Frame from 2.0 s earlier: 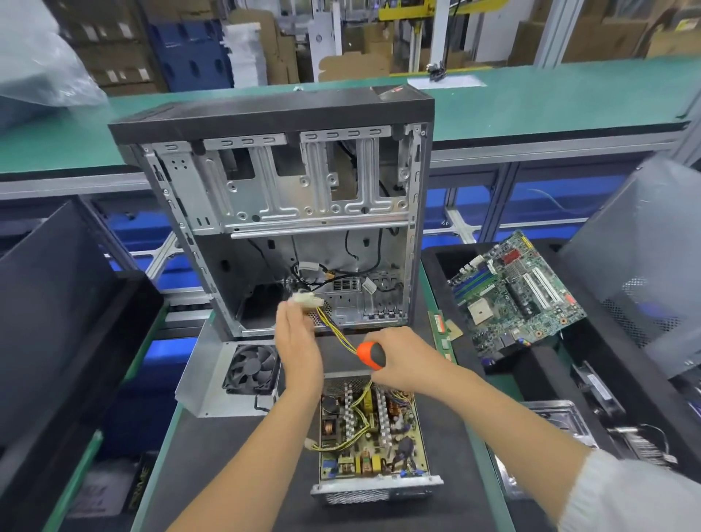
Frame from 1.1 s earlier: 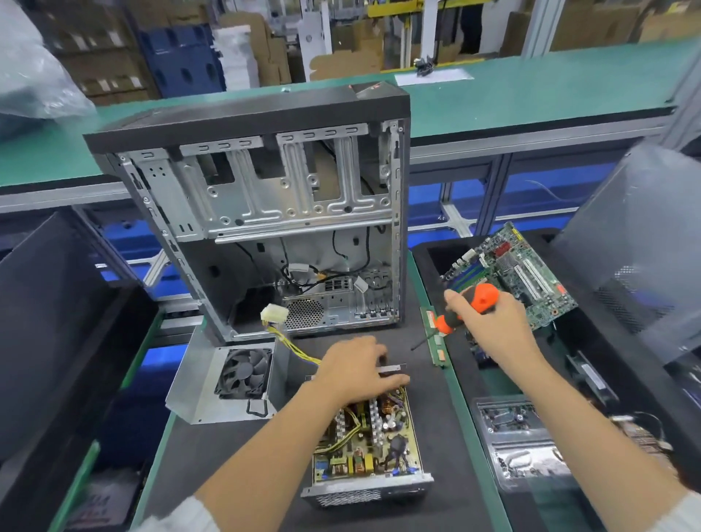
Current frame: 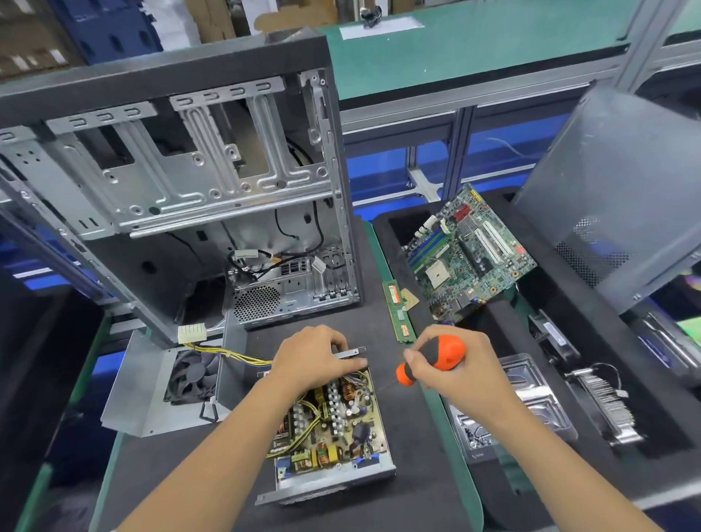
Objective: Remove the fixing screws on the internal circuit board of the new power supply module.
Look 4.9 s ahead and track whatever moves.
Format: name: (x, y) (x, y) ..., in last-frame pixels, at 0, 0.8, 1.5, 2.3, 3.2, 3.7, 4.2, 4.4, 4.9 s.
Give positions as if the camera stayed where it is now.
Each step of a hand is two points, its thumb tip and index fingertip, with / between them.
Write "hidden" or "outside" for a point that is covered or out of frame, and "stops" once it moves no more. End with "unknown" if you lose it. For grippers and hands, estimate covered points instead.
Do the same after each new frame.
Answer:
orange and black screwdriver: (425, 364) (411, 348) (348, 326) (355, 342) (359, 346) (363, 337) (360, 346) (360, 339) (363, 337)
left hand: (370, 358)/(341, 364) (357, 372)/(350, 366) (356, 370)/(348, 350) (370, 365)/(371, 341) (376, 358)/(379, 351) (374, 356)/(374, 355) (373, 353)/(373, 351) (374, 353)/(370, 352) (375, 353)/(375, 342)
right hand: (406, 353)/(415, 366) (392, 337)/(407, 349) (306, 334)/(366, 303) (371, 327)/(351, 328) (326, 331)/(368, 319) (337, 335)/(356, 301) (324, 346)/(337, 306) (330, 314)/(350, 302) (327, 312)/(362, 299)

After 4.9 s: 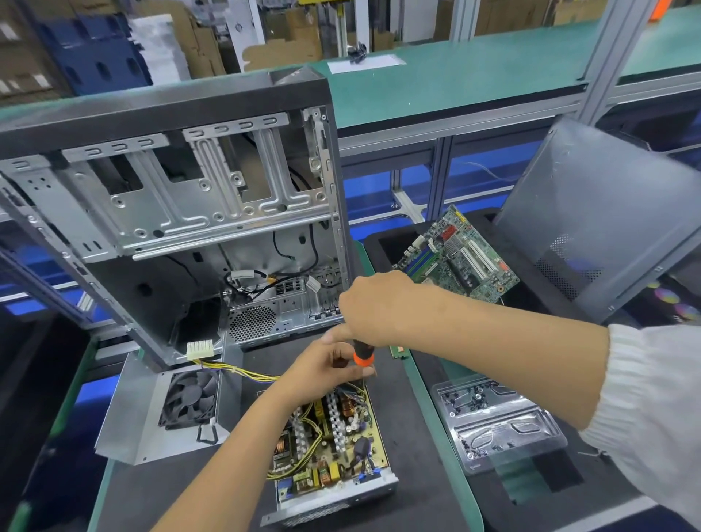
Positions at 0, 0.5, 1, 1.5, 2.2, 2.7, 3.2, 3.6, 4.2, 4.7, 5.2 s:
orange and black screwdriver: (364, 351) (365, 351) (364, 352) (363, 354) (385, 345) (421, 325) (388, 352) (350, 389) (394, 430) (399, 472) (347, 381)
bunch of small screws: hidden hidden hidden hidden hidden hidden (286, 376) outside stops
left hand: (373, 368)/(373, 357) (371, 369)/(377, 358) (373, 368)/(377, 357) (374, 368)/(379, 350) (365, 371)/(380, 359) (358, 339)/(368, 333) (253, 341)/(304, 342) (203, 402)/(218, 384) (112, 476)/(182, 462) (149, 482)/(190, 482) (290, 468)/(283, 445)
right hand: (328, 328)/(362, 314) (342, 329)/(363, 314) (322, 337)/(364, 306) (328, 340)/(362, 312) (392, 336)/(389, 327) (421, 323)/(417, 319) (402, 343)/(396, 352) (367, 388)/(359, 390) (401, 432)/(373, 459) (378, 475)/(382, 515) (329, 383)/(346, 405)

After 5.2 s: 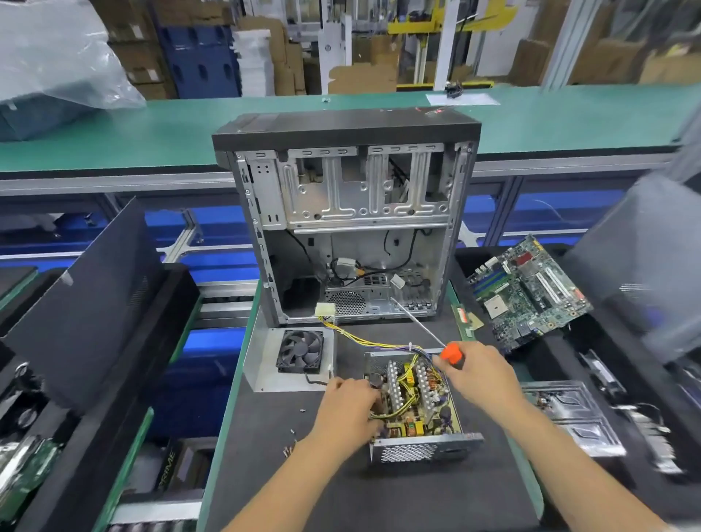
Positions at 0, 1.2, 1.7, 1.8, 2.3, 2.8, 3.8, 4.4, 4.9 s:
orange and black screwdriver: (450, 353) (427, 375) (429, 366) (430, 370) (494, 355) (450, 359) (529, 393) (473, 415) (480, 403)
power supply circuit board with wires: (414, 401) (411, 401) (406, 395) (405, 397) (417, 403) (415, 406) (423, 415) stops
metal power supply casing base: (423, 446) (423, 447) (419, 439) (419, 441) (424, 442) (424, 445) (428, 458) stops
left hand: (387, 415)/(379, 399) (407, 436)/(382, 425) (403, 433)/(372, 391) (402, 430)/(371, 390) (427, 386)/(429, 340) (429, 311)/(435, 322) (413, 415)/(410, 367) stops
right hand: (433, 354)/(450, 370) (423, 382)/(439, 389) (423, 373)/(437, 385) (423, 376)/(435, 388) (474, 362)/(478, 369) (427, 361)/(452, 377) (511, 367)/(515, 371) (438, 435)/(473, 444) (463, 426)/(463, 404)

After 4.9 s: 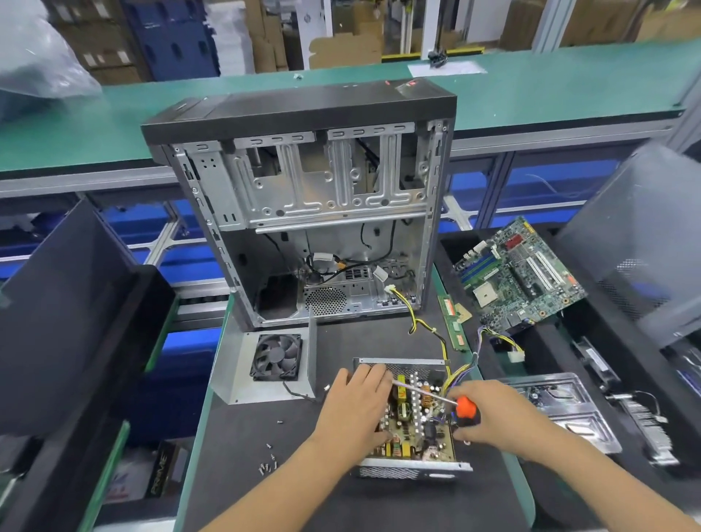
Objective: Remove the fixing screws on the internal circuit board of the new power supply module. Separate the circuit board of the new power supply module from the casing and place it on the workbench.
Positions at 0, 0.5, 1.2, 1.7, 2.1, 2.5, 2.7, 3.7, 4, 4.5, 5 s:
orange and black screwdriver: (466, 408) (489, 411) (468, 471) (469, 472) (461, 479) (482, 471) (487, 472) (480, 463) (478, 465) (431, 442) (422, 429)
power supply circuit board with wires: (407, 415) (410, 416) (399, 416) (386, 422) (383, 422) (381, 404) (365, 391) (332, 330) (344, 335) (384, 360) (382, 355)
metal power supply casing base: (414, 468) (414, 468) (404, 471) (404, 471) (406, 467) (442, 426) (434, 417) (420, 403) (421, 402) (412, 409) (409, 404)
left hand: (395, 426)/(388, 367) (396, 429)/(387, 370) (387, 438)/(383, 364) (379, 438)/(374, 371) (372, 403)/(354, 415) (370, 372)/(349, 380) (360, 348)/(339, 359) (329, 285)/(304, 290) (338, 284)/(310, 301) (370, 319)/(333, 326) (364, 318)/(328, 322)
right hand: (448, 433)/(448, 409) (456, 428)/(449, 391) (462, 507)/(449, 479) (452, 480)/(445, 459) (484, 528)/(459, 487) (502, 520)/(480, 476) (505, 503)/(484, 476) (502, 503)/(480, 470) (491, 510)/(478, 478) (427, 463)/(431, 445) (426, 492)/(413, 435)

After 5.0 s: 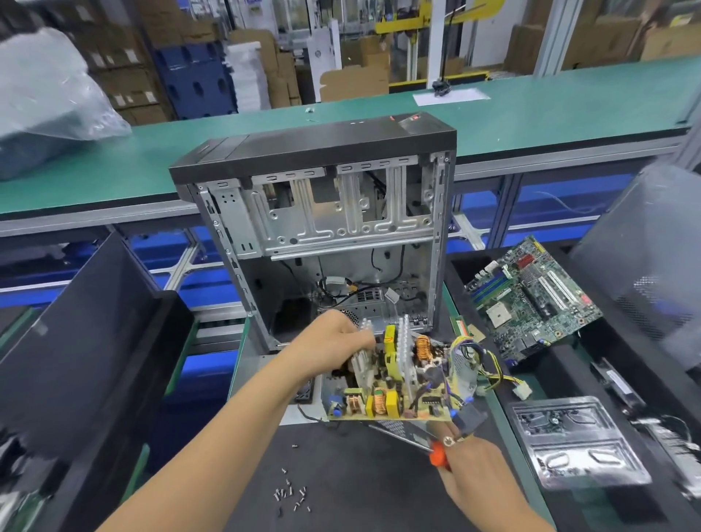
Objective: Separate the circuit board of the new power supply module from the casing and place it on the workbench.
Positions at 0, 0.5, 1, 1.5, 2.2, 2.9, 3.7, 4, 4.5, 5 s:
orange and black screwdriver: (437, 454) (388, 465) (548, 375) (441, 346) (461, 370) (464, 384) (438, 347) (434, 348) (428, 352) (414, 365)
power supply circuit board with wires: (392, 378) (382, 395) (370, 405) (362, 429) (342, 444) (412, 493) (404, 487) stops
metal power supply casing base: (422, 428) (421, 350) (422, 364) (396, 370) (362, 382) (362, 382) (362, 382) (370, 382) stops
metal cover with black fan: (298, 395) (298, 395) (298, 395) (298, 395) (298, 395) (298, 395) (298, 395) (298, 395) (251, 392) (260, 386)
left hand: (375, 341)/(340, 346) (364, 358)/(332, 366) (350, 371)/(316, 377) (339, 392)/(304, 406) (321, 407)/(286, 423) (387, 467)/(359, 483) (350, 385)/(335, 398) (342, 371)/(316, 362) (323, 371)/(317, 375) (333, 363)/(321, 355)
right hand: (443, 522)/(428, 460) (387, 450)/(378, 428) (538, 381)/(527, 373) (444, 357)/(457, 353) (463, 388)/(437, 388) (457, 379)/(441, 375) (425, 348)/(404, 320) (422, 351)/(407, 330) (420, 352)/(408, 333) (412, 362)/(417, 363)

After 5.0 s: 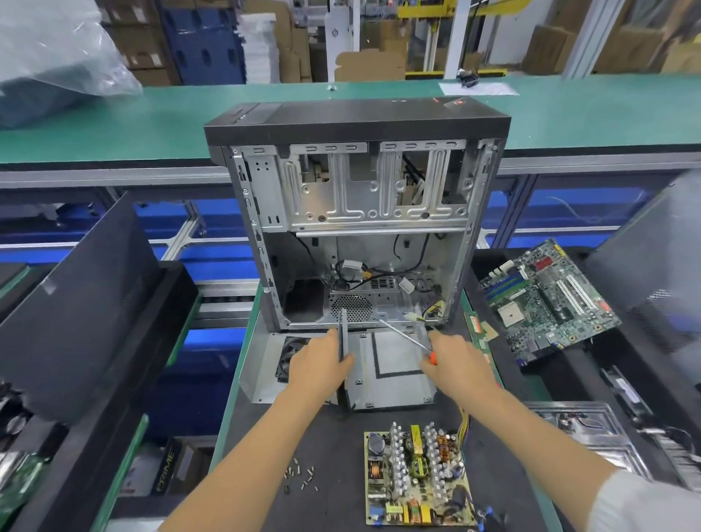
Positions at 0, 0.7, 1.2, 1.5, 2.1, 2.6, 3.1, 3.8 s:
orange and black screwdriver: (433, 356) (441, 355) (331, 366) (272, 402) outside outside outside outside
left hand: (349, 348)/(336, 339) (340, 340)/(330, 324) (330, 403)/(338, 370) (290, 427)/(301, 412) outside outside outside outside
right hand: (430, 354)/(435, 354) (430, 353)/(438, 346) (310, 377)/(313, 347) (280, 414)/(274, 381) (237, 528)/(220, 515) outside outside outside

